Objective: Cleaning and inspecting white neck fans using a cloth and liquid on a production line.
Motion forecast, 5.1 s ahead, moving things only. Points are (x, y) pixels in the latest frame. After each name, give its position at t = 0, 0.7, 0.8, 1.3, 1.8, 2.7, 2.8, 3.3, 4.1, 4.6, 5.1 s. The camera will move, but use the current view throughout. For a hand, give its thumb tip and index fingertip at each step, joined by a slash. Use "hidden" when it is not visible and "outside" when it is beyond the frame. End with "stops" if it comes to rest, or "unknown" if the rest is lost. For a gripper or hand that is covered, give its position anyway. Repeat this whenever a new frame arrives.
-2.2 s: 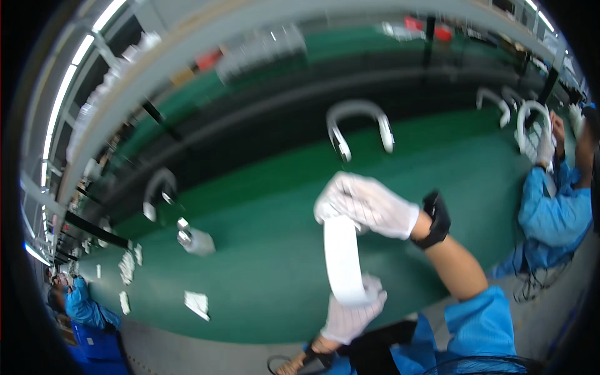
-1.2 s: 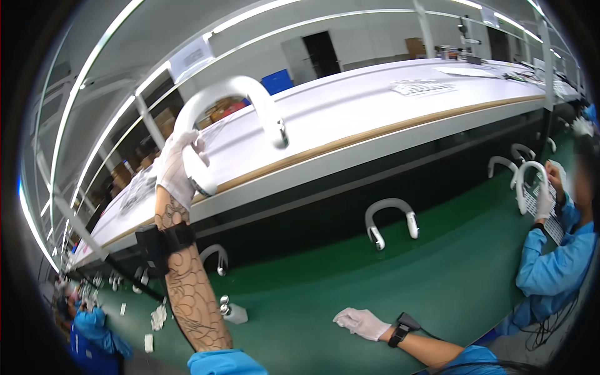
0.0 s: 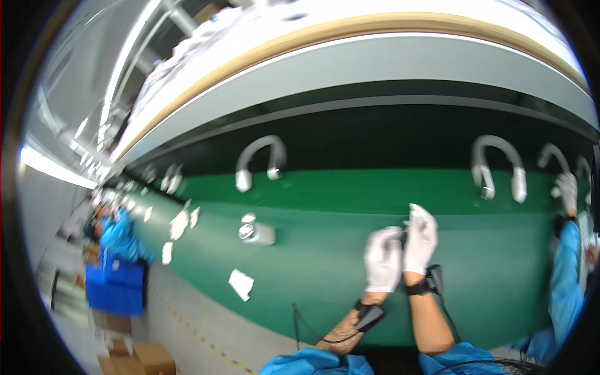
small white cleaning cloth: hidden (398, 229) (399, 229) hidden hidden (396, 226) (397, 224) (397, 229) (371, 231) (364, 239) (377, 237)
left hand: (390, 240)/(391, 232) (401, 246)/(402, 240) (400, 245)/(402, 240) (399, 237)/(401, 232) (405, 237)/(406, 231) (401, 231)/(393, 217) (400, 231)/(389, 212) (402, 230)/(397, 218) (362, 223)/(373, 225) (356, 225)/(361, 227) (356, 223)/(359, 228)
right hand: (412, 216)/(411, 208) (409, 219)/(401, 211) (408, 220)/(401, 212) (417, 216)/(407, 211) (413, 219)/(404, 215) (414, 224)/(404, 215) (411, 226)/(402, 219) (409, 227)/(403, 221) (377, 238)/(379, 232) (361, 248)/(372, 224) (390, 232)/(390, 224)

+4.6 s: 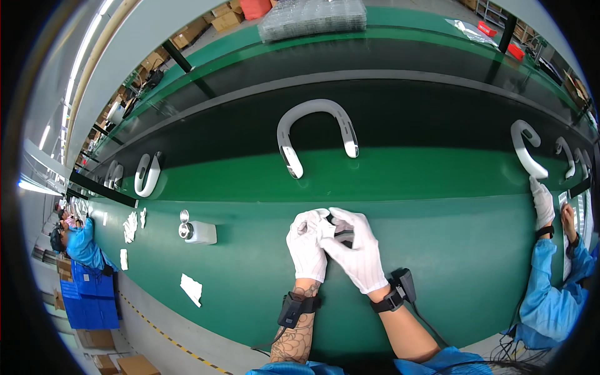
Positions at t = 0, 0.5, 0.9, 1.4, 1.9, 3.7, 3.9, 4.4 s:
small white cleaning cloth: (326, 230) (341, 227) (351, 220) (360, 218) (341, 221) (175, 222) (180, 226) (182, 226)
left hand: (316, 213)/(322, 216) (316, 211)/(319, 218) (347, 225)/(346, 214) (354, 222)/(358, 216) (339, 219)/(335, 206) (175, 222)/(172, 217) (176, 226)/(174, 222) (180, 228)/(181, 221)
right hand: (323, 240)/(334, 211) (357, 220)/(356, 211) (357, 221)/(359, 206) (372, 209)/(363, 207) (347, 219)/(349, 217) (308, 231)/(303, 233) (309, 231)/(304, 232) (314, 232)/(310, 233)

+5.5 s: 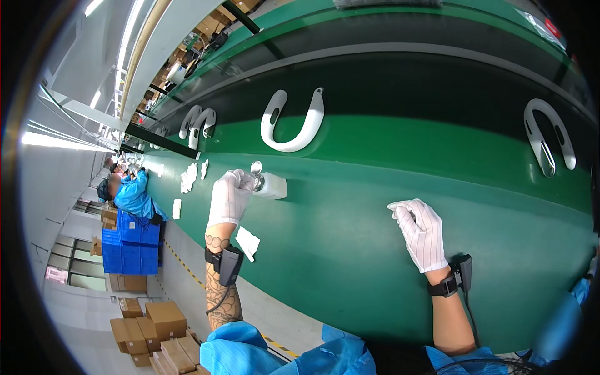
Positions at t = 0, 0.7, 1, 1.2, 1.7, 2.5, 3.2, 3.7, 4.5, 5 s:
small white cleaning cloth: (252, 180) (253, 179) (254, 181) (257, 181) (253, 183) (254, 185) (257, 179) (254, 183) (246, 179) (368, 215)
left hand: (251, 181)/(246, 180) (246, 178)/(245, 177) (250, 180)/(247, 180) (251, 179)/(249, 178) (253, 177)/(251, 177) (252, 178)/(251, 176) (254, 178)/(252, 177) (247, 179)/(247, 176) (242, 170)/(239, 162) (361, 217)/(371, 187)
right hand: (399, 211)/(395, 209) (400, 210)/(396, 209) (399, 209)/(396, 208) (400, 210)/(398, 208) (401, 209)/(398, 207) (402, 208)/(398, 207) (401, 208)/(399, 206) (401, 209)/(398, 206) (402, 207)/(400, 204) (371, 232)/(386, 192)

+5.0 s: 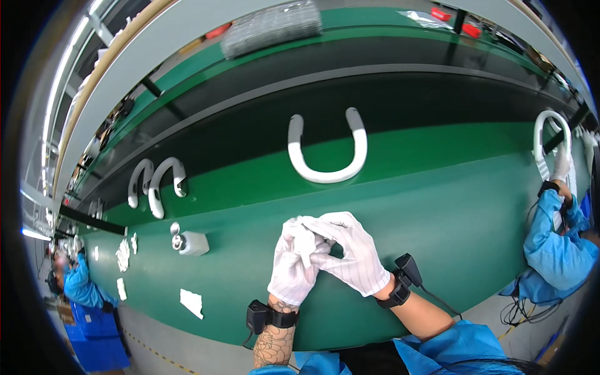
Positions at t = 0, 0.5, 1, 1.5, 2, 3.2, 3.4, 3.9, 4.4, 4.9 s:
small white cleaning cloth: (304, 242) (395, 243) (402, 249) (340, 239) hidden (303, 311) (295, 308) hidden hidden hidden
white neck fan: (327, 177) (327, 177) (285, 232) (267, 274) (237, 273) (251, 300) (248, 301) (245, 301) (249, 301) (251, 301)
left hand: (297, 245)/(297, 216) (363, 212)/(359, 195) (328, 228)/(322, 222) (293, 298)/(289, 278) (270, 291)/(258, 261) (296, 320)/(291, 305) stops
right hand: (311, 256)/(312, 216) (393, 245)/(397, 234) (408, 249)/(412, 238) (345, 250)/(342, 239) (333, 239)/(327, 231) (319, 308)/(313, 303) (313, 296)/(309, 294) (315, 292)/(311, 289) (313, 297)/(308, 294) (322, 292)/(314, 292)

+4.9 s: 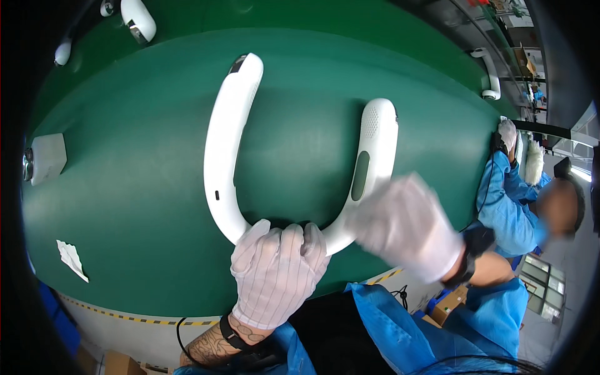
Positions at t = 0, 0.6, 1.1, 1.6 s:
small white cleaning cloth: hidden (400, 172) (394, 180) (380, 207)
white neck fan: (284, 244) (284, 251) (291, 256) (290, 259)
left hand: (316, 254)/(310, 236) (302, 252)/(307, 237) (302, 258)/(317, 239) (332, 256)/(345, 231)
right hand: (381, 200)/(374, 200) (397, 169)/(411, 159) (393, 179)/(406, 171) (380, 219)/(384, 205)

